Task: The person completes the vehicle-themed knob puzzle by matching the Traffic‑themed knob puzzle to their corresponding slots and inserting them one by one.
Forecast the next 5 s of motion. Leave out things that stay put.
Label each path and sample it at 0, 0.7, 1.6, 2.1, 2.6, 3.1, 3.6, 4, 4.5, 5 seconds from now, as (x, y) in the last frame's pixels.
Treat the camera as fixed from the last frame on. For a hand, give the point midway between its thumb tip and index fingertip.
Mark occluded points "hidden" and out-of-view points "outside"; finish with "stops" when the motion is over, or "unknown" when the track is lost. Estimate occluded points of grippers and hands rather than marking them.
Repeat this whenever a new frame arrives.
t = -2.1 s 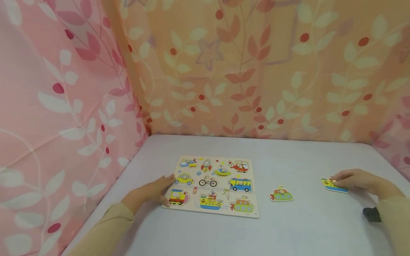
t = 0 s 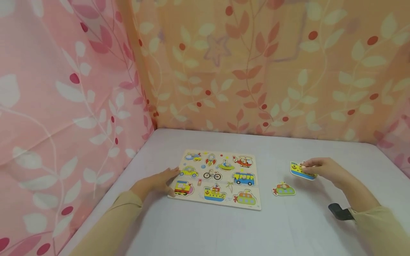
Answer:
yellow and blue ship puzzle piece: (303, 171) (280, 168) (258, 173) (248, 176) (242, 177) (237, 179) (230, 185) (223, 189) (217, 193) (214, 193)
right hand: (304, 168) (279, 167) (258, 171) (248, 174) (241, 175) (236, 178) (229, 183) (222, 187) (215, 191) (212, 193)

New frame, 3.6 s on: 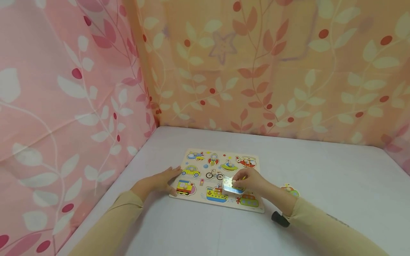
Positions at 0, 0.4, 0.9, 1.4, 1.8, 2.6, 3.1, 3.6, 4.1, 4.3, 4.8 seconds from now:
yellow and blue ship puzzle piece: (233, 186) (225, 190) (219, 194) stops
right hand: (232, 184) (225, 188) (218, 192) (214, 194) (223, 190) (263, 178) (281, 182) (287, 190) stops

